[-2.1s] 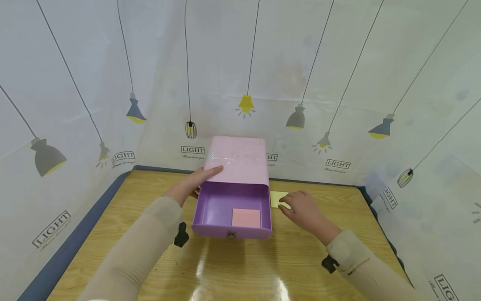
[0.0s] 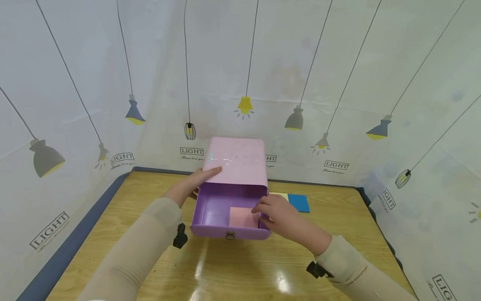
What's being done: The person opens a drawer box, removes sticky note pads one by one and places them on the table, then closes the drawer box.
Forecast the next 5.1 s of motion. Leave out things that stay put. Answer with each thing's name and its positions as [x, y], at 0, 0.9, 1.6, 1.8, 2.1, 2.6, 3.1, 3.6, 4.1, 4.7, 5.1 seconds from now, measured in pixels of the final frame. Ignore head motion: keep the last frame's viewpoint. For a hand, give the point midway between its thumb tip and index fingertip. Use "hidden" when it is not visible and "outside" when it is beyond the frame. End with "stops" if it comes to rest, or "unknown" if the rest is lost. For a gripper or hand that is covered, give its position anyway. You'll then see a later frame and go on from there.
pink sticky note pad: [243, 217] [245, 219] [261, 206] [270, 201] [280, 201] [290, 213] [294, 226] [297, 233] stops
right hand: [257, 213] [254, 220] [268, 200] [276, 196] [285, 196] [291, 208] [295, 218] [297, 225] [299, 230] [294, 234] [296, 235]

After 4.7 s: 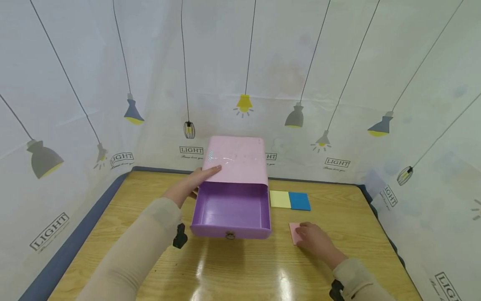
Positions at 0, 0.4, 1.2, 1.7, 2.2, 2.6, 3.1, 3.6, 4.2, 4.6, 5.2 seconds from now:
pink sticky note pad: [300, 233] [300, 233] [301, 233] [309, 227] [319, 223] [323, 219] [322, 213] [320, 208] [319, 204] stops
right hand: [294, 233] [296, 234] [295, 233] [303, 230] [314, 225] [317, 221] [316, 214] [313, 209] [314, 205] stops

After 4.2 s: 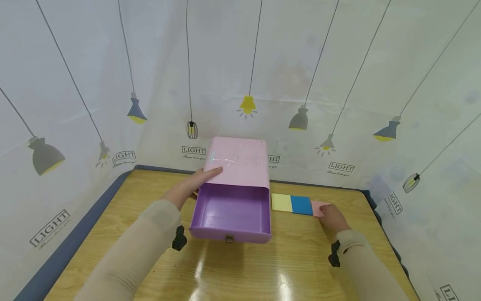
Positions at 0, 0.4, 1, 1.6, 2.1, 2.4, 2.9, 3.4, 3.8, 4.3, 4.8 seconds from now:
left hand: [216, 169] [216, 169] [217, 169] [216, 169] [218, 169] [218, 169] [218, 169] [218, 169] [217, 169] [217, 167] [217, 156]
right hand: [316, 209] [318, 207] [314, 207] [314, 207] [312, 202] [309, 200] [302, 199] [286, 199] [271, 206] [259, 220] [263, 230]

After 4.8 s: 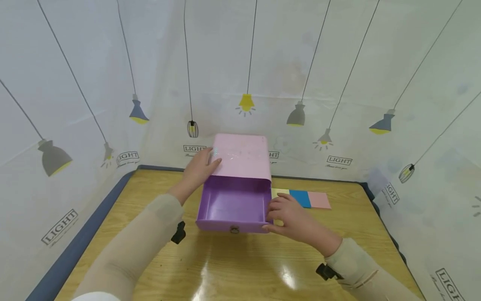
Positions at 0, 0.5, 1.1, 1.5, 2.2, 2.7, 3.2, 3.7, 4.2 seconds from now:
purple plastic drawer: [236, 205] [235, 198] [237, 191] [237, 189] stops
left hand: [218, 153] [224, 164] [227, 164] [237, 172] [236, 164] [224, 151] [227, 148] [243, 165] [243, 164]
right hand: [264, 222] [264, 211] [262, 187] [261, 180] [258, 176] [258, 177] [248, 191] [234, 209] [235, 209]

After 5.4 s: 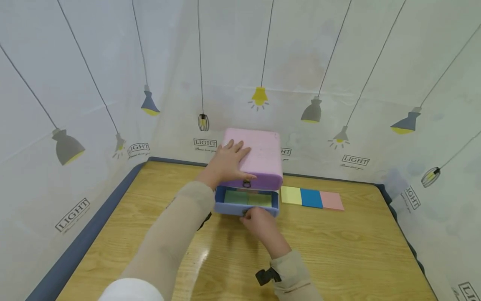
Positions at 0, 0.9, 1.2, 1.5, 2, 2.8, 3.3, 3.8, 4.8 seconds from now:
blue plastic drawer: [247, 201] [246, 207] [246, 210] [246, 215] [245, 217] stops
right hand: [246, 220] [248, 232] [248, 235] [249, 243] [245, 253] [244, 246] [246, 223] [250, 203] [248, 198]

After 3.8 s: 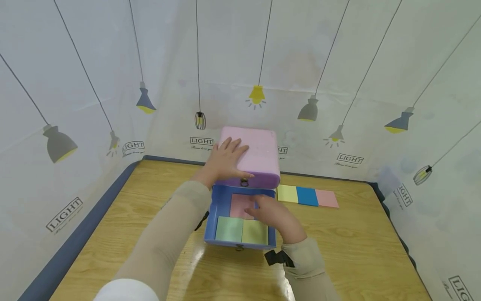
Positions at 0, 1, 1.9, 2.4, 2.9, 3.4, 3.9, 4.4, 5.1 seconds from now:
pink sticky note pad: [242, 207] [246, 205] [247, 206] [246, 208] [251, 210] [273, 206] [292, 206] [291, 214] [290, 220]
right hand: [247, 201] [245, 197] [248, 203] [247, 212] [252, 211] [271, 209] [290, 209] [290, 214] [293, 221]

